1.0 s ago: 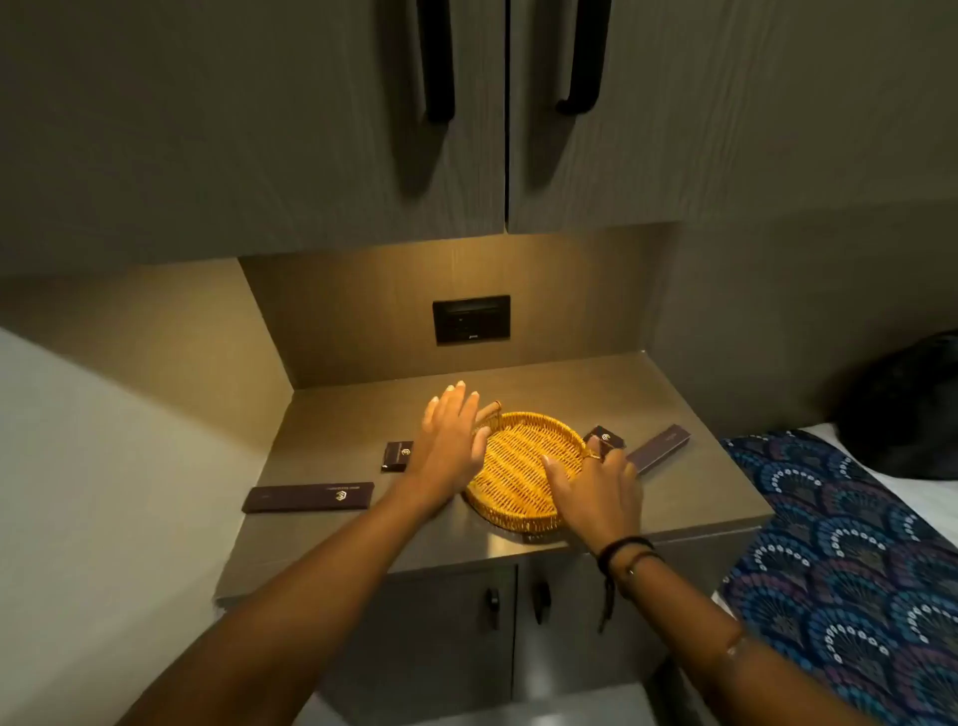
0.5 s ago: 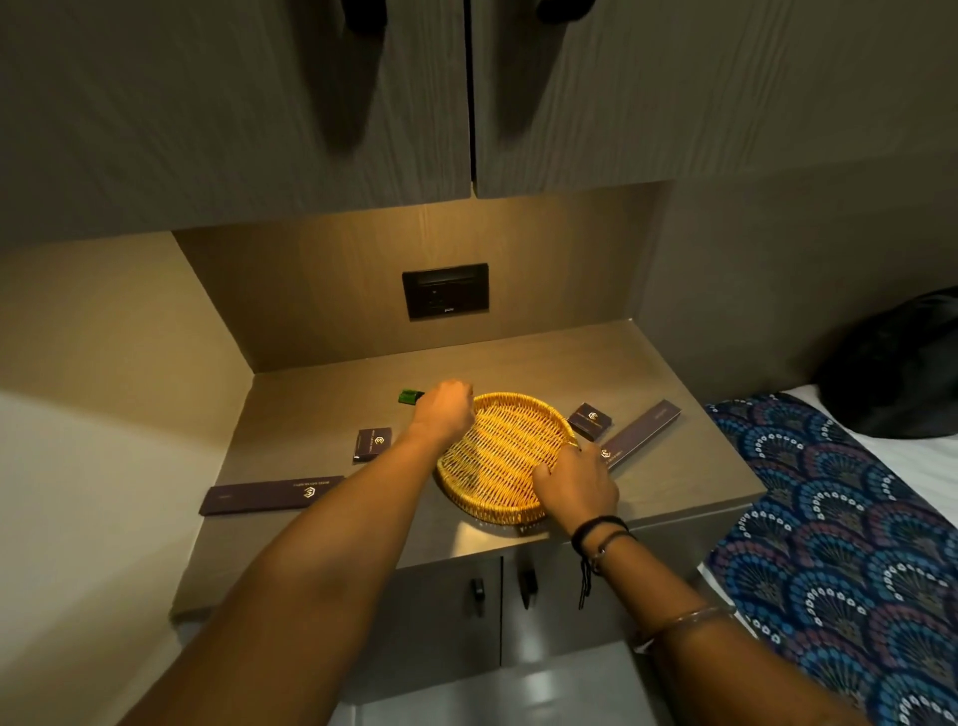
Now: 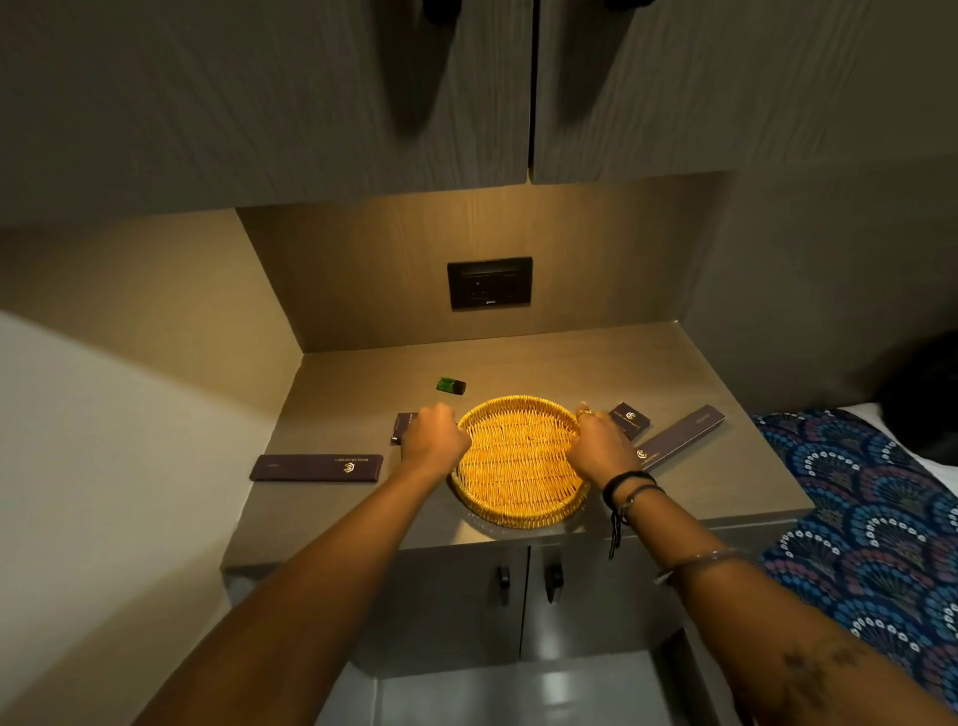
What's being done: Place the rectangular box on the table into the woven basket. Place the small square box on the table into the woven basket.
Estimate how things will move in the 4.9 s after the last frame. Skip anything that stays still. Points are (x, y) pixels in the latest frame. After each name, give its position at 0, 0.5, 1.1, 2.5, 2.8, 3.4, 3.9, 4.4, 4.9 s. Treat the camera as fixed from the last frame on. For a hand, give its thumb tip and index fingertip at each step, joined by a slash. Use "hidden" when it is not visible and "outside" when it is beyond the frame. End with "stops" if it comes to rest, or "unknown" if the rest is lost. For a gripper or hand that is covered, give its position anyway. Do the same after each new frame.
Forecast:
long brown rectangular box: (316, 469) (316, 469) (314, 469) (489, 435) (484, 451) stops
long brown rectangular box: (674, 440) (674, 440) (668, 445) (549, 430) stops
small brown square box: (404, 428) (404, 428) (404, 428) (404, 428) (404, 428) (404, 428) (404, 428) (415, 426) (466, 370)
small brown square box: (629, 419) (629, 419) (629, 419) (629, 419) (629, 419) (629, 419) (625, 416) (621, 414) (571, 374)
left hand: (451, 428)/(453, 438) (447, 408)/(434, 421) (332, 445)/(314, 467) (505, 433)/(466, 399) (496, 448)/(468, 413) (495, 453)/(481, 422) (448, 396)/(437, 396) (436, 422)/(410, 432) (488, 382)/(469, 370)
right hand: (578, 443)/(579, 405) (572, 438)/(578, 433) (647, 427)/(670, 441) (540, 421)/(550, 422) (548, 429)/(555, 431) (542, 429)/(554, 430) (590, 387)/(599, 391) (612, 432)/(639, 420) (557, 402)/(576, 379)

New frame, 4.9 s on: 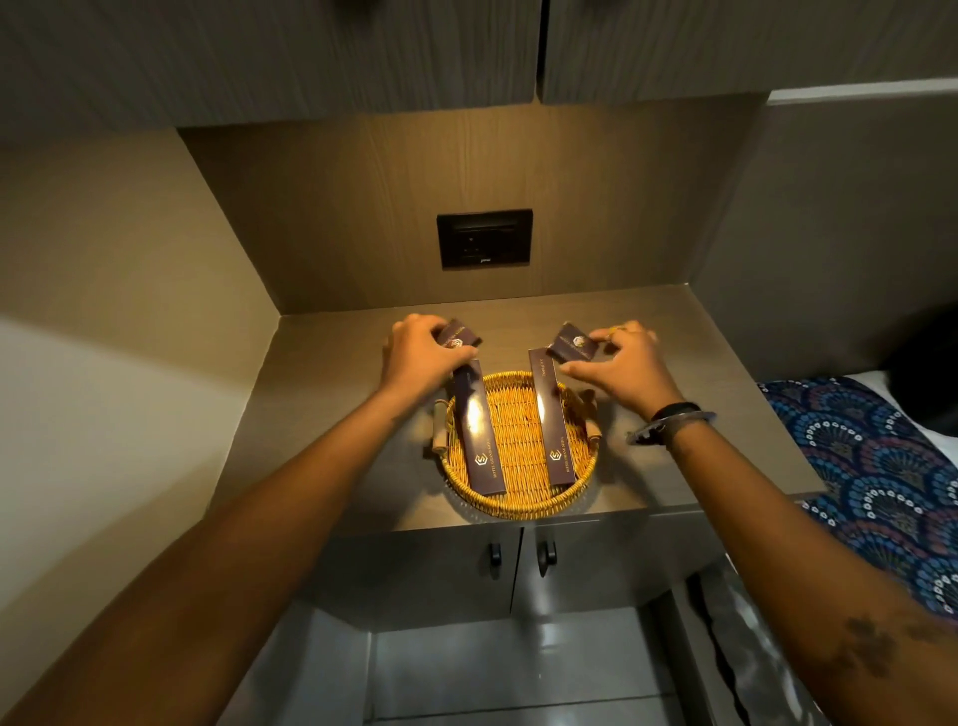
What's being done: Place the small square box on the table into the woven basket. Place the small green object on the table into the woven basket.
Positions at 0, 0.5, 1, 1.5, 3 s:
small brown square box: (457, 338) (522, 396) (519, 417) (515, 426) (515, 426)
small brown square box: (573, 344) (514, 449) (518, 458) stops
left hand: (481, 353)/(460, 338) (525, 415)/(510, 397) (526, 433)/(509, 413) (405, 368)/(399, 354) (416, 365)/(422, 343)
right hand: (557, 376)/(578, 349) (510, 475)/(526, 437) (522, 478)/(528, 443) (476, 358)/(485, 353) (501, 389)/(506, 383)

